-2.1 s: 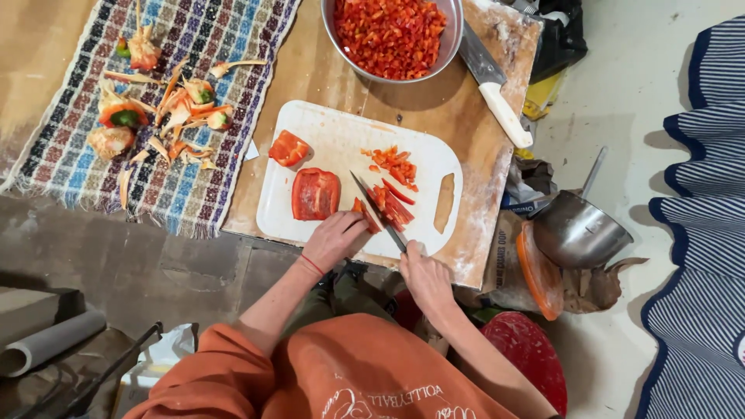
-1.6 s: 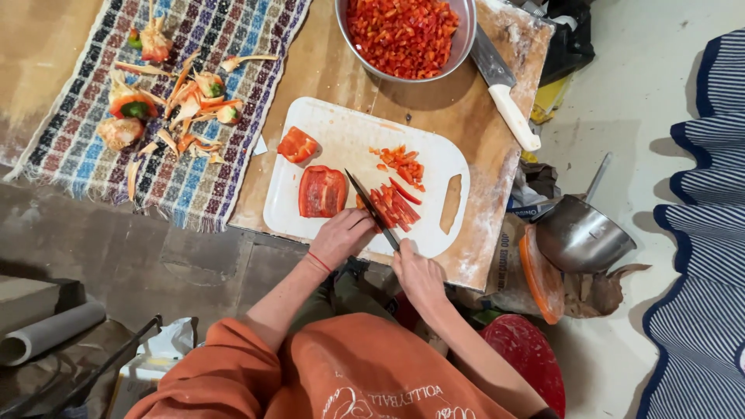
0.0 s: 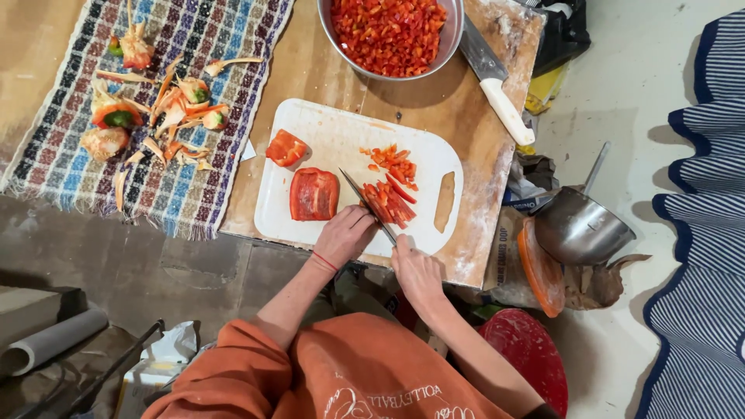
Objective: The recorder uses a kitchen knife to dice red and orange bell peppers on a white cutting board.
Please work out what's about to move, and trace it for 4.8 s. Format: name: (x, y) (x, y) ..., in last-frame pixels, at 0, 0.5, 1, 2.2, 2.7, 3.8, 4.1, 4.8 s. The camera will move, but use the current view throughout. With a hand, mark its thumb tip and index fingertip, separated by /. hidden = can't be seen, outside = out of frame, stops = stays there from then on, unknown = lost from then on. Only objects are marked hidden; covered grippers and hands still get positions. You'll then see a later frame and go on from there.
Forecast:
dark-bladed kitchen knife: (374, 213) (383, 219) (437, 197) (401, 203) (395, 194) (383, 183) (383, 171) (384, 195)
sliced red bell pepper strips: (377, 206) (382, 207) (394, 207) (377, 193) stops
left hand: (372, 228)/(373, 217) (372, 228)/(372, 218) (375, 212)/(417, 201) (379, 217)/(367, 178) (382, 211)/(365, 178) (380, 209)/(369, 181) (384, 216)/(365, 179) (377, 220)/(370, 205)
right hand: (394, 252)/(404, 247) (406, 258)/(418, 253) (447, 242)/(457, 236) (418, 245)/(428, 242) (412, 237)/(422, 236) (402, 222)/(413, 219) (403, 212)/(413, 208) (406, 235)/(417, 232)

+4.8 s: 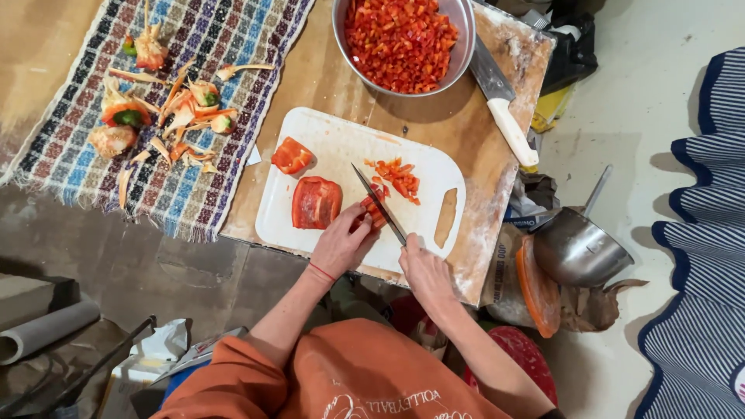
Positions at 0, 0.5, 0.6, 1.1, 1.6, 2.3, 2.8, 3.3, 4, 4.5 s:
dark-bladed kitchen knife: (383, 209) (377, 190) (380, 197) (370, 201) (377, 212) (390, 208) (393, 215) (388, 207) (385, 195) (383, 209)
left hand: (375, 234)/(368, 219) (374, 235)/(369, 219) (374, 234)/(368, 221) (374, 237)/(370, 218) (373, 234)/(370, 220) (374, 238)/(370, 217) (372, 236)/(361, 200) (378, 226)/(368, 193) (375, 226)/(369, 199) (379, 227)/(371, 204)
right hand: (403, 251)/(414, 248) (397, 231)/(406, 226) (402, 241)/(413, 236) (394, 241)/(405, 237) (398, 251)/(407, 246) (409, 250)/(420, 246) (411, 258)/(422, 255) (406, 249)/(417, 247) (403, 239)/(413, 233) (399, 251)/(409, 248)

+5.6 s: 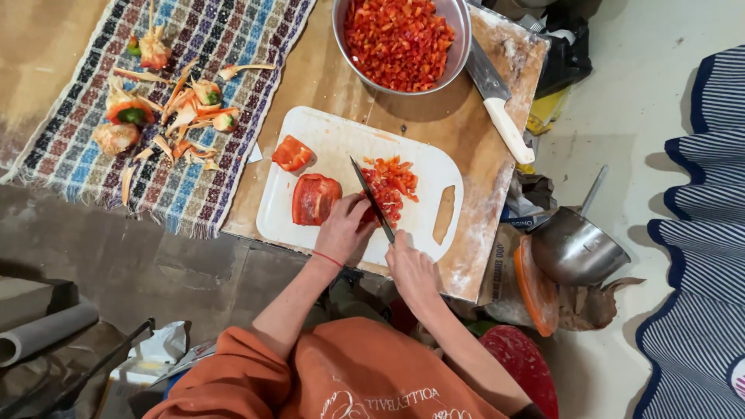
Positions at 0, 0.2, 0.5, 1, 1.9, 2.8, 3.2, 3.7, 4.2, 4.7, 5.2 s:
dark-bladed kitchen knife: (375, 206) (369, 195) (376, 203) (372, 209) (370, 210) (379, 200) (384, 199) (375, 202) (372, 199) (427, 199) (386, 220)
left hand: (373, 224)/(369, 201) (371, 225)/(368, 201) (371, 231)/(358, 202) (367, 226)/(362, 209) (366, 225)/(360, 215) (380, 220)/(377, 210) (377, 214)/(371, 204) (373, 214)/(370, 207) (369, 213)/(367, 204) (402, 187)/(411, 177) (348, 187)/(345, 182)
right hand: (391, 248)/(401, 241) (385, 238)/(395, 231) (392, 247)/(403, 242) (386, 251)/(396, 246) (386, 252)/(398, 243) (395, 241)/(406, 235) (400, 243)/(411, 240) (394, 242)/(404, 236) (394, 243)/(402, 237) (430, 243)/(444, 238) (404, 258)/(415, 253)

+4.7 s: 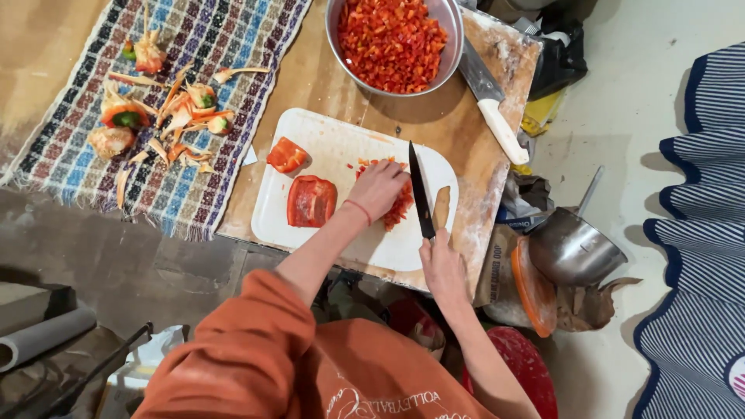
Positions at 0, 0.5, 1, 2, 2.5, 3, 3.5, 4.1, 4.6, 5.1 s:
dark-bladed kitchen knife: (421, 198) (380, 219) (381, 215) (375, 209) (370, 218) (382, 193) (402, 196) (392, 199) (380, 205) (372, 193)
left hand: (396, 186)/(405, 177) (341, 187)/(339, 182) (360, 221)/(359, 217) (364, 222)/(360, 219) (364, 226)/(360, 220) (367, 210)/(360, 203) (377, 200)/(377, 186) (361, 200)/(362, 195) (370, 214)/(364, 198) (367, 211)/(366, 197)
right hand: (424, 242)/(438, 237) (399, 257)/(409, 252) (401, 255)/(412, 252) (391, 250)/(401, 245) (388, 260)/(398, 257) (397, 238)/(408, 235) (410, 239)/(421, 237) (405, 243)/(416, 240) (396, 246)/(406, 244) (387, 234)/(397, 230)

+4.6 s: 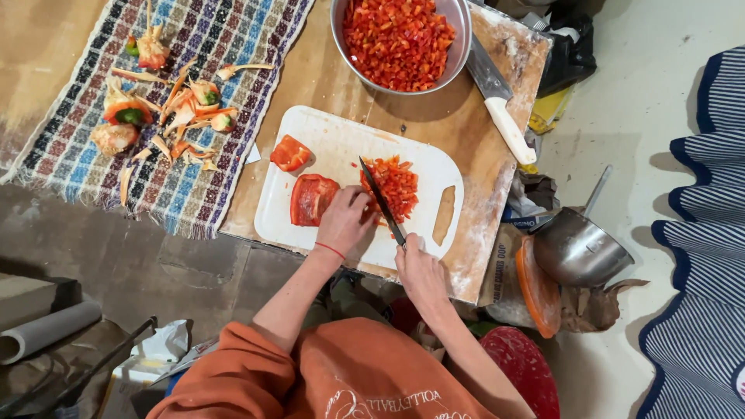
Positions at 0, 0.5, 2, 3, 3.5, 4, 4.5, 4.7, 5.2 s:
dark-bladed kitchen knife: (384, 207) (376, 194) (376, 204) (391, 213) (381, 213) (372, 200) (375, 210) (371, 205) (380, 201)
left hand: (374, 216)/(368, 200) (372, 213)/(371, 199) (365, 213)/(360, 205) (373, 218)/(370, 213) (374, 228)/(374, 217) (371, 224)/(372, 216) (369, 221)/(370, 213) (369, 218)/(368, 213) (364, 215)/(364, 207)
right hand: (400, 249)/(411, 247) (391, 236)/(402, 232) (395, 246)/(405, 238) (405, 256)/(417, 255) (401, 254)/(412, 252) (393, 241)/(403, 235) (395, 251)/(405, 246) (391, 247)/(402, 244) (400, 243)/(412, 236)

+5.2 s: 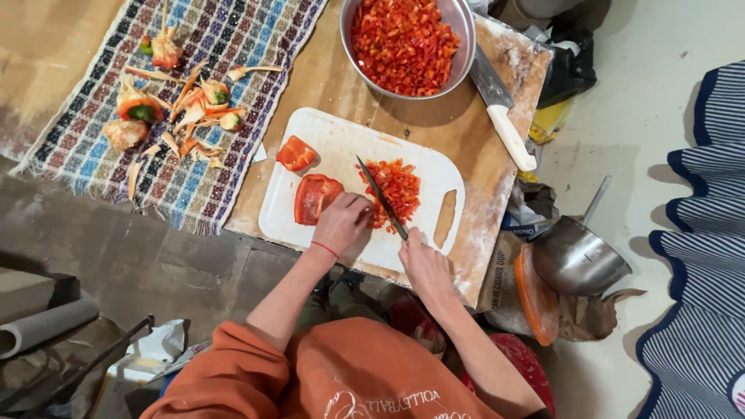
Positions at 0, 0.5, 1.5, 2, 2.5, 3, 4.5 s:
dark-bladed kitchen knife: (384, 203) (387, 203) (395, 222) (390, 225) (388, 229) (377, 230) (414, 225)
left hand: (368, 215)/(369, 208) (372, 207)/(377, 198) (374, 219)/(373, 212) (366, 225)/(366, 219) (363, 234)/(364, 226) (367, 230)/(365, 225) (420, 283)/(445, 242)
right hand: (403, 244)/(415, 238) (405, 244)/(416, 242) (420, 254)/(430, 254) (408, 263)/(420, 260) (407, 268)/(419, 266) (395, 270)/(406, 267) (441, 266)/(453, 255)

